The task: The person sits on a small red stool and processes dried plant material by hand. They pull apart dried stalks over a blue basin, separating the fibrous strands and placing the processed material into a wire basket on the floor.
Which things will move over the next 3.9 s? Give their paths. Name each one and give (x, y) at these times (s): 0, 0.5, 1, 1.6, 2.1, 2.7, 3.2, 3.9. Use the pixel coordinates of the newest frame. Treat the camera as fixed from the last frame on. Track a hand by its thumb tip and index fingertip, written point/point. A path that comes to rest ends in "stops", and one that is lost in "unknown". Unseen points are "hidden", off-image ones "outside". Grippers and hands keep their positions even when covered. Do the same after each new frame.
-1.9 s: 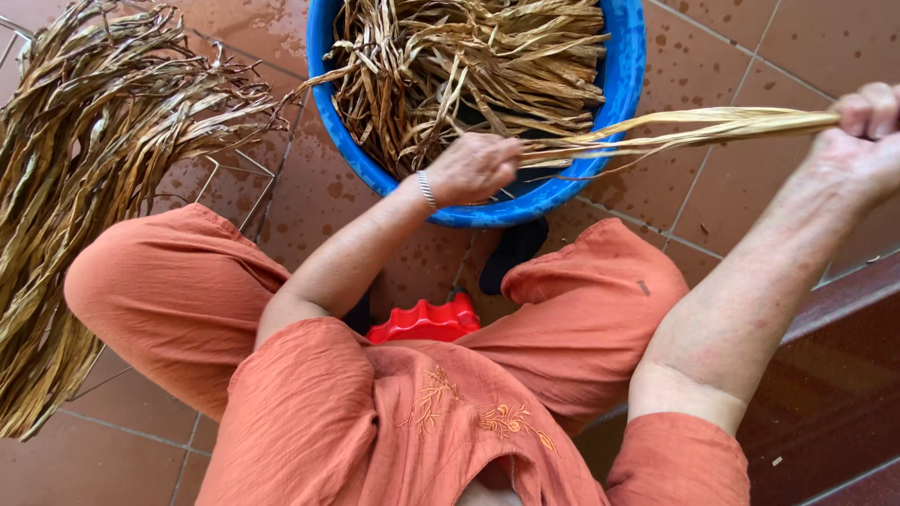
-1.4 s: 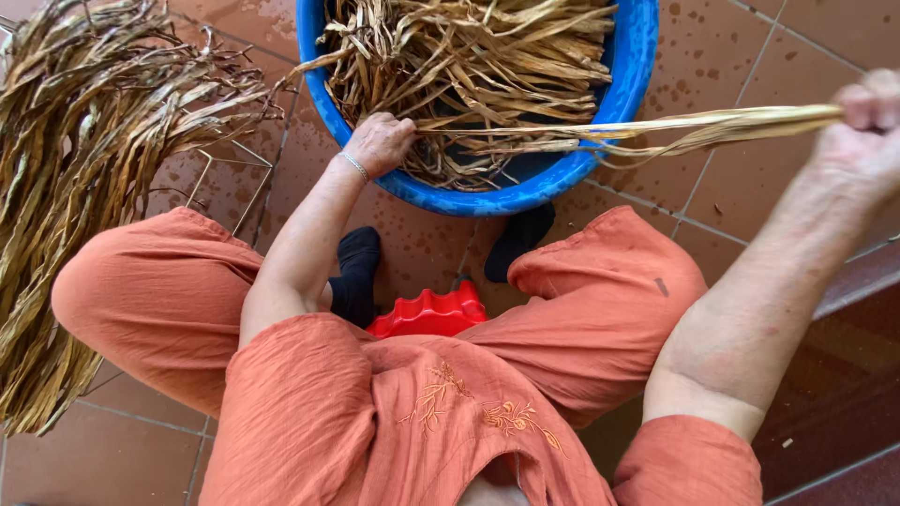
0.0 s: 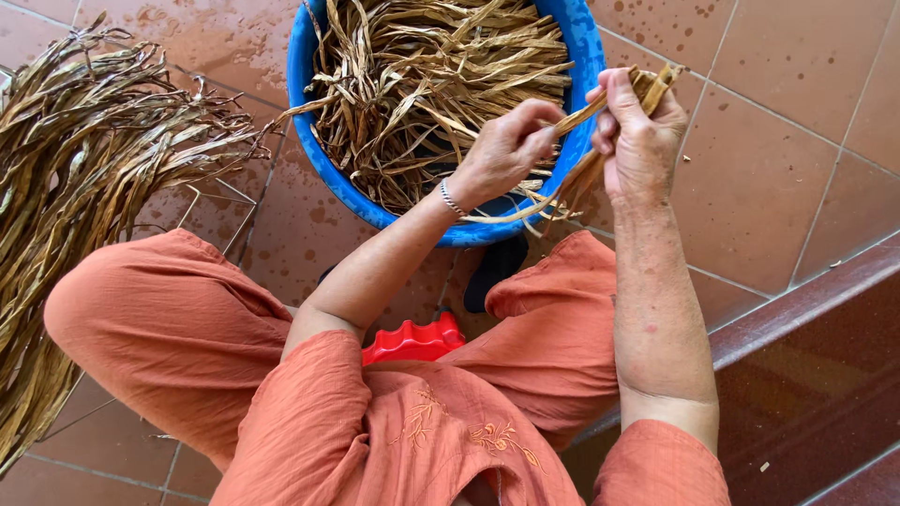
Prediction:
bundle of dried stalks: (598, 157) (662, 123) (634, 156) (613, 212) (634, 210) (615, 174) (608, 155) (614, 123)
single dried stalk: hidden hidden hidden hidden hidden (567, 134) (590, 114) hidden
left hand: (553, 132)/(560, 124) (635, 129)/(624, 127) (509, 195)/(503, 193) (422, 175)/(426, 168) (493, 177)/(498, 167) (552, 152)/(557, 144) (597, 115)/(593, 97) (585, 137)/(577, 141)
right hand: (623, 74)/(609, 82) (737, 71)/(710, 78) (830, 89)/(802, 88) (682, 122)/(667, 148) (688, 127)/(667, 152) (639, 92)/(649, 86) (638, 74)/(631, 77) (703, 52)/(680, 58)

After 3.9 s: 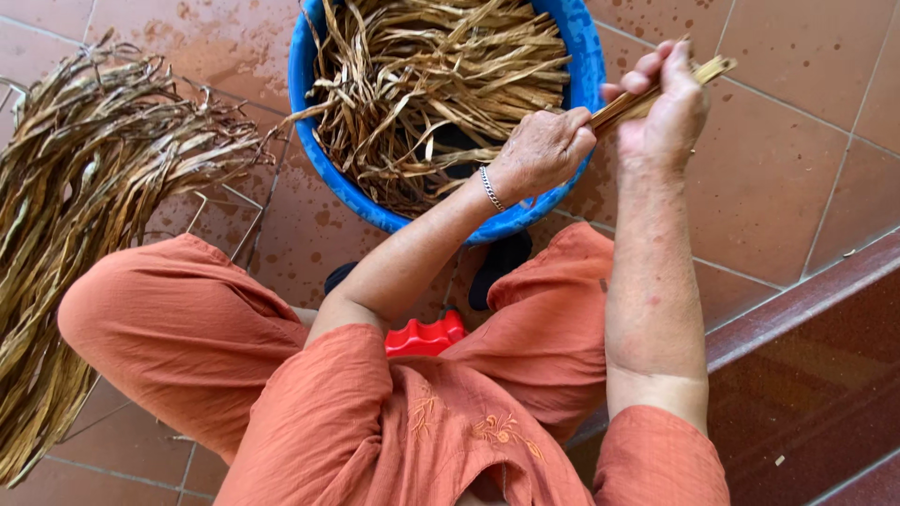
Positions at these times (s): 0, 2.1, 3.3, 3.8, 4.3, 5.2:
bundle of dried stalks: (612, 115) hidden (630, 114) (661, 126) (625, 115) (578, 109)
left hand: (583, 130)/(575, 134) (502, 164)/(506, 161) (531, 151)/(530, 149) (444, 182)/(442, 181) (431, 168)/(433, 160) (570, 75)/(576, 62)

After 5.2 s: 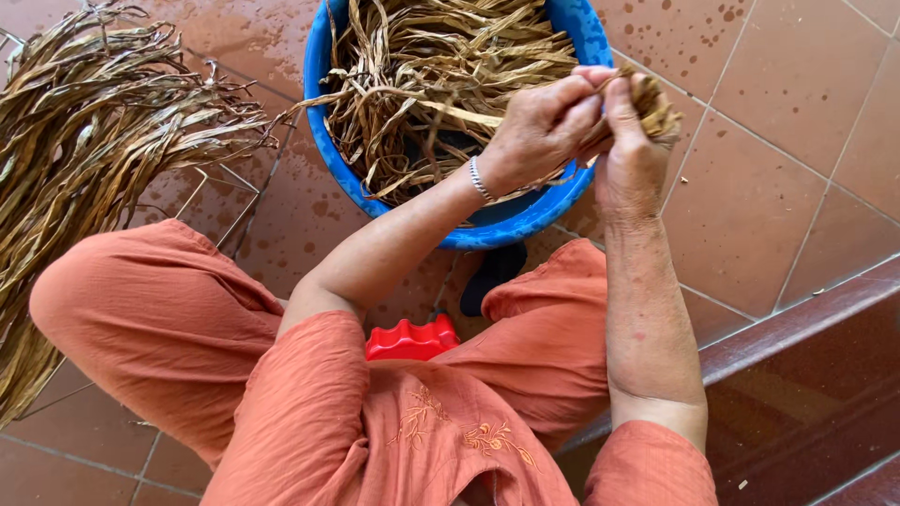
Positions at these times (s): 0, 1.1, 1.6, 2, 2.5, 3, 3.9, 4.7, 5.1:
bundle of dried stalks: (598, 134) (625, 158) (615, 154) (607, 151) (593, 145) (617, 128) (662, 156) (649, 186) (636, 179)
single dried stalk: hidden hidden hidden hidden (527, 120) (543, 144) (566, 180) hidden hidden
left hand: (595, 101)/(601, 89) (426, 180)/(424, 179) (503, 221)/(509, 213) (487, 209)/(483, 201) (519, 133)/(521, 132) (598, 116)/(596, 126) (441, 194)/(441, 193) (460, 162)/(463, 157) (432, 163)/(435, 158)
right hand: (618, 79)/(605, 83) (791, 121)/(783, 140) unknown

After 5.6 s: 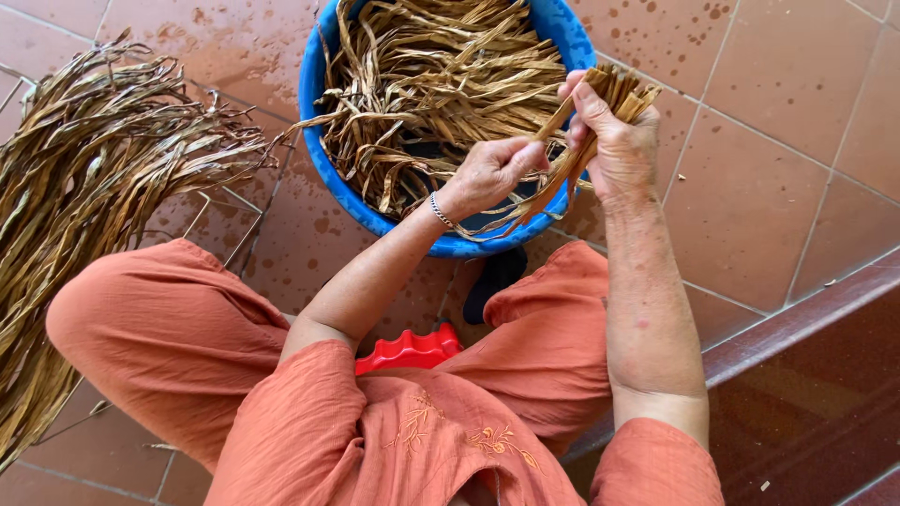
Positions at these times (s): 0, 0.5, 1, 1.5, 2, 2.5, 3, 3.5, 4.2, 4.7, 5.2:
bundle of dried stalks: (574, 157) (580, 144) (632, 139) (637, 154) (643, 186) (600, 173) (576, 181) (582, 143) (572, 155) (629, 146) (635, 180)
single dried stalk: (541, 136) hidden hidden hidden (542, 189) hidden hidden hidden hidden hidden hidden
single dried stalk: hidden hidden hidden hidden hidden hidden (418, 106) (524, 137) hidden hidden (534, 188)
left hand: (536, 143)/(543, 153) (570, 115)/(564, 123) (550, 173)/(547, 177) (507, 197)/(504, 194) (423, 201)/(420, 199) (442, 165)/(445, 158) (407, 114)/(407, 118) (478, 169)/(485, 169) (573, 113)/(574, 116) (530, 199)/(529, 205) (432, 205)/(430, 209)
right hand: (583, 92)/(581, 82) (606, 74)/(585, 83) (744, 60)/(722, 65) (816, 94)/(794, 92) unknown

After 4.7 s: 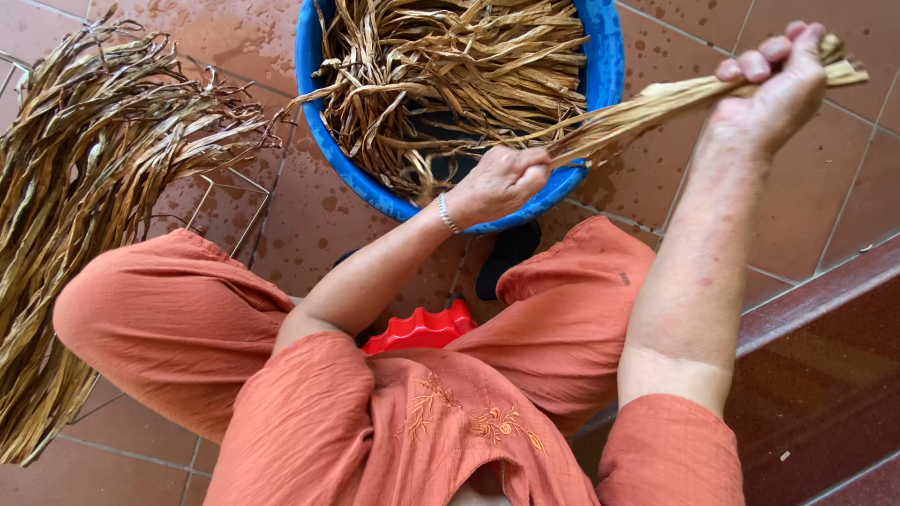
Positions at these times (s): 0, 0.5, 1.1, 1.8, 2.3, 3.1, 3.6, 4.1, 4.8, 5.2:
bundle of dried stalks: (654, 107) (659, 144) (621, 143) (676, 132) (625, 134) (562, 116) (587, 87) (643, 95) (649, 161) (661, 175)
left hand: (543, 170)/(542, 177) (441, 178)/(438, 182) (447, 154)/(451, 150) (450, 170)/(450, 160) (429, 91)/(430, 89) (537, 81)/(547, 66) (566, 80)/(572, 80) (529, 153)/(520, 159) (428, 183)/(438, 172) (464, 169)/(480, 136)
right hand: (831, 18)/(802, 24) (847, 76)/(831, 88) (665, 66)/(650, 77) (787, 41)/(773, 52) (655, 32)/(645, 52) (559, 34)/(557, 29) (636, 8)/(612, 22) (776, 7)/(750, 20) (714, 87)/(695, 105) (780, 108)/(751, 134)

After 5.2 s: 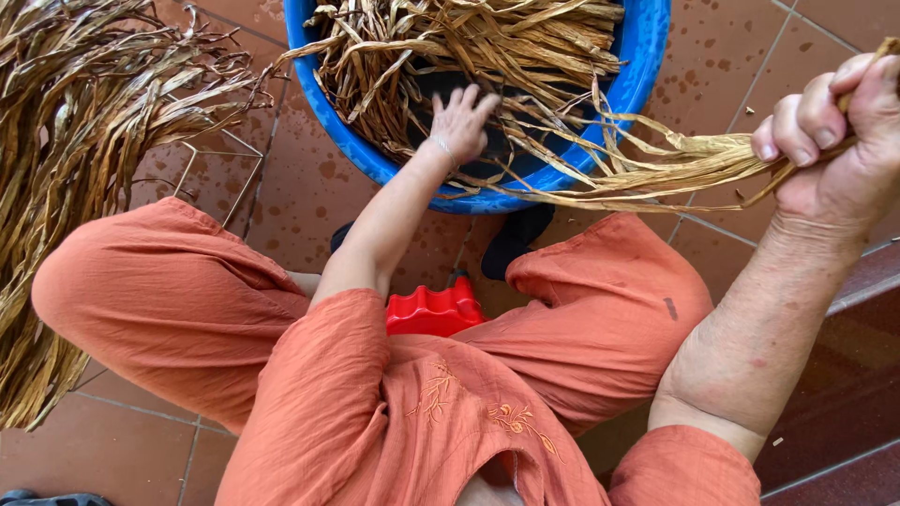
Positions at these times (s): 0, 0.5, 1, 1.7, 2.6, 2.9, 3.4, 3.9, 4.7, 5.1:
bundle of dried stalks: (710, 160) (690, 177) (679, 158) (686, 93) (711, 71) (722, 86) (712, 150) (694, 152) (677, 148) (664, 139)
left hand: (480, 133)/(499, 94) (484, 113)/(494, 105) (536, 52)/(528, 53) (700, 27)/(701, 19) (568, 138)/(569, 135) (512, 154)/(512, 152) (439, 153)/(446, 144) (498, 112)/(496, 97) (508, 112)/(509, 107) (538, 62)/(538, 66)
right hand: (876, 89)/(829, 119) (832, 93)/(803, 109) (725, 40)/(714, 48) outside outside outside outside/(871, 84) (837, 65)/(796, 82) (741, 30)/(741, 30) (705, 17)/(693, 21)

